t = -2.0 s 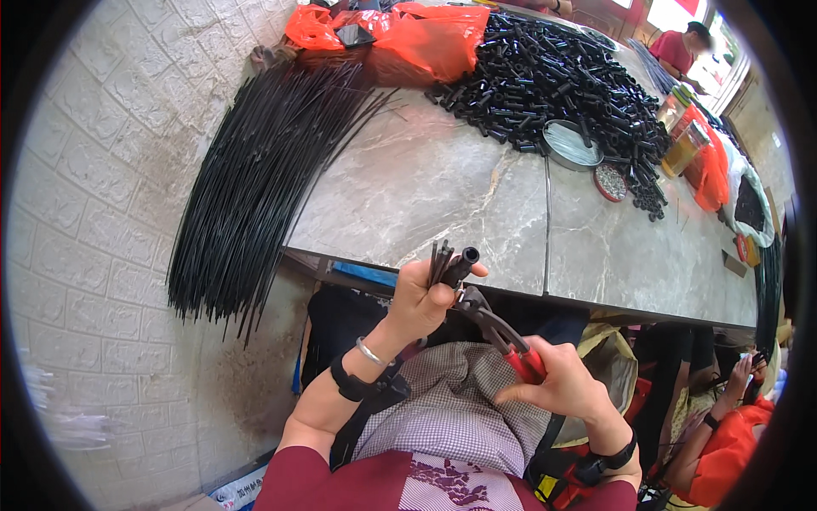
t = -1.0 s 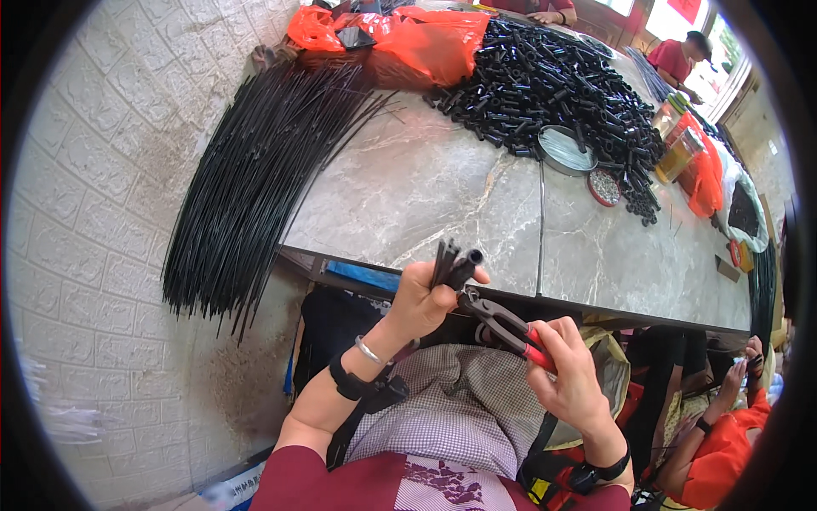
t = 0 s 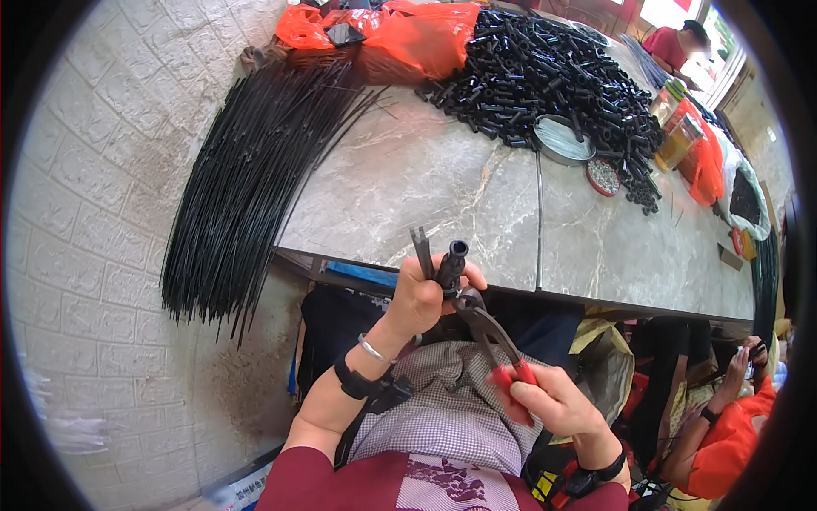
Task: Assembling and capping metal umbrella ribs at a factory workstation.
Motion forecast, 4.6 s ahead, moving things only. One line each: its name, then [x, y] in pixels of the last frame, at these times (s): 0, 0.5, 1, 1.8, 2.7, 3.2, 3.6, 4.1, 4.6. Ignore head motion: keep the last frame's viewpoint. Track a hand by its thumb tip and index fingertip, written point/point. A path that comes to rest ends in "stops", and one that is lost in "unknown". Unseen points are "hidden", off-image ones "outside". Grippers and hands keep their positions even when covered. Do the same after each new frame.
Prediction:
bundle of black umbrella ribs with runner: [443, 276] [439, 282] [443, 288] [438, 242] [442, 279] [444, 284] [446, 300] [430, 293] [417, 315]
red-handled pincers: [495, 350] [488, 364] [492, 366] [553, 274] [582, 249] stops
tiny silver metal clip: hidden hidden hidden hidden hidden [620, 171] [622, 194] [485, 288] [432, 310]
left hand: [428, 297]/[473, 286] [407, 292]/[465, 291] [403, 297]/[474, 302] [414, 241]/[456, 260] [408, 264]/[450, 277] [415, 277]/[451, 285] [420, 292]/[455, 295] [417, 306]/[460, 274] [398, 331]/[442, 266]
right hand: [514, 389]/[491, 385] [522, 385]/[479, 382] [524, 389]/[481, 406] [557, 316]/[566, 282] [596, 180]/[597, 179] [625, 166]/[618, 166] [633, 199]/[625, 195] [497, 294]/[503, 271] [449, 309]/[454, 294]

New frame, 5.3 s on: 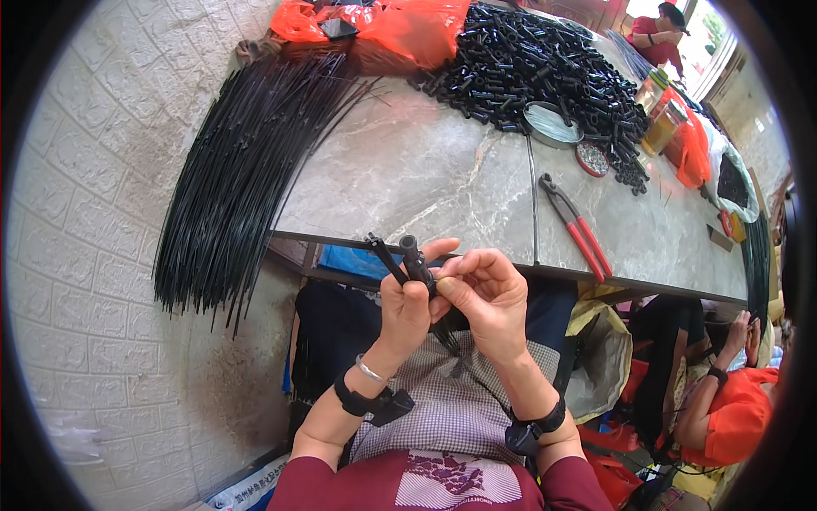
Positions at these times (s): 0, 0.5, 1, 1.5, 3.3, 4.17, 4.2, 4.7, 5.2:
bundle of black umbrella ribs with runner: [423, 284] [425, 278] [414, 277] [404, 259] [425, 272] [351, 296] [349, 297] [449, 343] [579, 308]
red-handled pincers: [574, 225] [574, 225] [567, 216] [471, 330] [492, 328] [585, 233] [590, 221] stops
left hand: [413, 291]/[450, 244] [412, 282]/[454, 249] [384, 251]/[416, 256] [367, 241]/[436, 246] [417, 266]/[455, 277] [143, 262]/[161, 260] [144, 269]/[160, 268] [208, 296]/[232, 309] [491, 384]/[497, 375]
right hand: [449, 278]/[454, 266] [446, 277]/[461, 264] [567, 236]/[579, 217] [502, 360]/[471, 342] [510, 362]/[514, 375] [593, 291]/[605, 267] [589, 304]/[601, 279] [560, 332]/[543, 309] [583, 270]/[577, 274]

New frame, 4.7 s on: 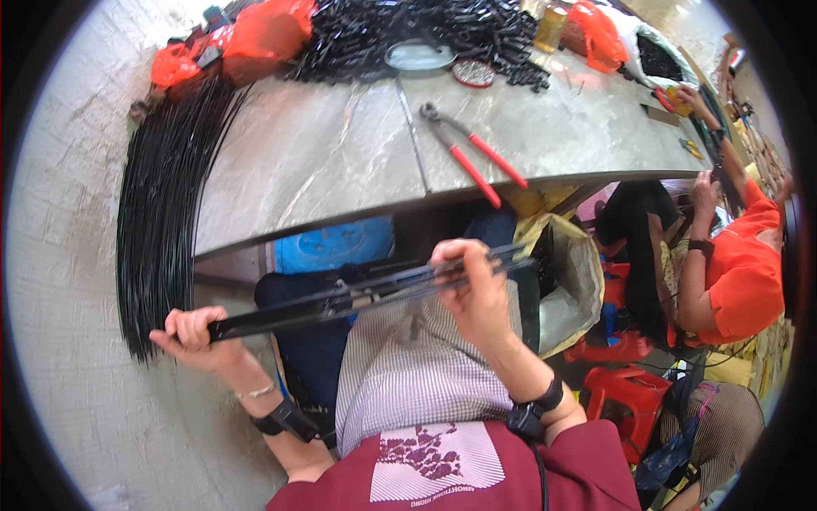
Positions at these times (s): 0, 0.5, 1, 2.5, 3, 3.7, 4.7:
bundle of black umbrella ribs with runner: [351, 299] [451, 211] [393, 210] [391, 157] [379, 156] [381, 162] [373, 172]
left hand: [151, 333]/[171, 337] [422, 329]/[425, 318] [386, 141]/[387, 92] [406, 163]/[396, 107] [389, 167]/[378, 112] [393, 174]/[376, 118] [390, 186]/[370, 129]
right hand: [468, 248]/[446, 232] [428, 167]/[436, 176] [375, 190]/[393, 191] [497, 73]/[493, 73] [502, 81]/[489, 73] [520, 89]/[504, 75] [545, 95]/[530, 82]

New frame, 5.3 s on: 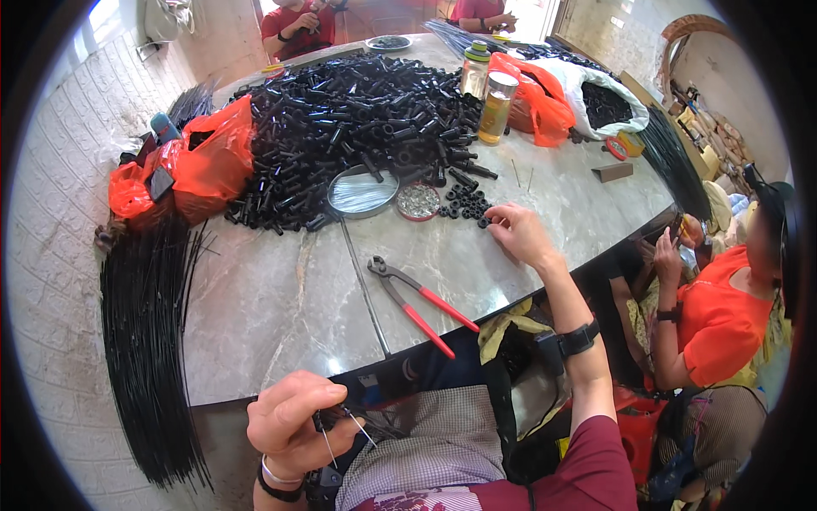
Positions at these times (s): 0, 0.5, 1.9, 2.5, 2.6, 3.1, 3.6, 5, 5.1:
bundle of black umbrella ribs with runner: [347, 419] [341, 431] [353, 441] [350, 440] [341, 432] [352, 432] [347, 462] [325, 466] [324, 465]
small black plastic ring cap: [483, 224] [483, 227] [482, 234] [448, 274] [438, 285] [342, 388] [328, 405] [293, 429] [293, 427]
left hand: [365, 417]/[338, 385] [365, 426]/[340, 398] [364, 433]/[340, 410] [367, 423]/[344, 394] [362, 404]/[338, 378] [356, 375]/[339, 343] [347, 409]/[340, 372] [319, 410]/[292, 392] [316, 409]/[289, 390]
right hand: [493, 228]/[489, 216] [492, 230]/[487, 222] [492, 236]/[477, 222] [478, 236]/[480, 229] [453, 250]/[454, 241] [384, 410]/[359, 377] [377, 420]/[359, 399] [320, 435]/[301, 425] [326, 431]/[299, 422]

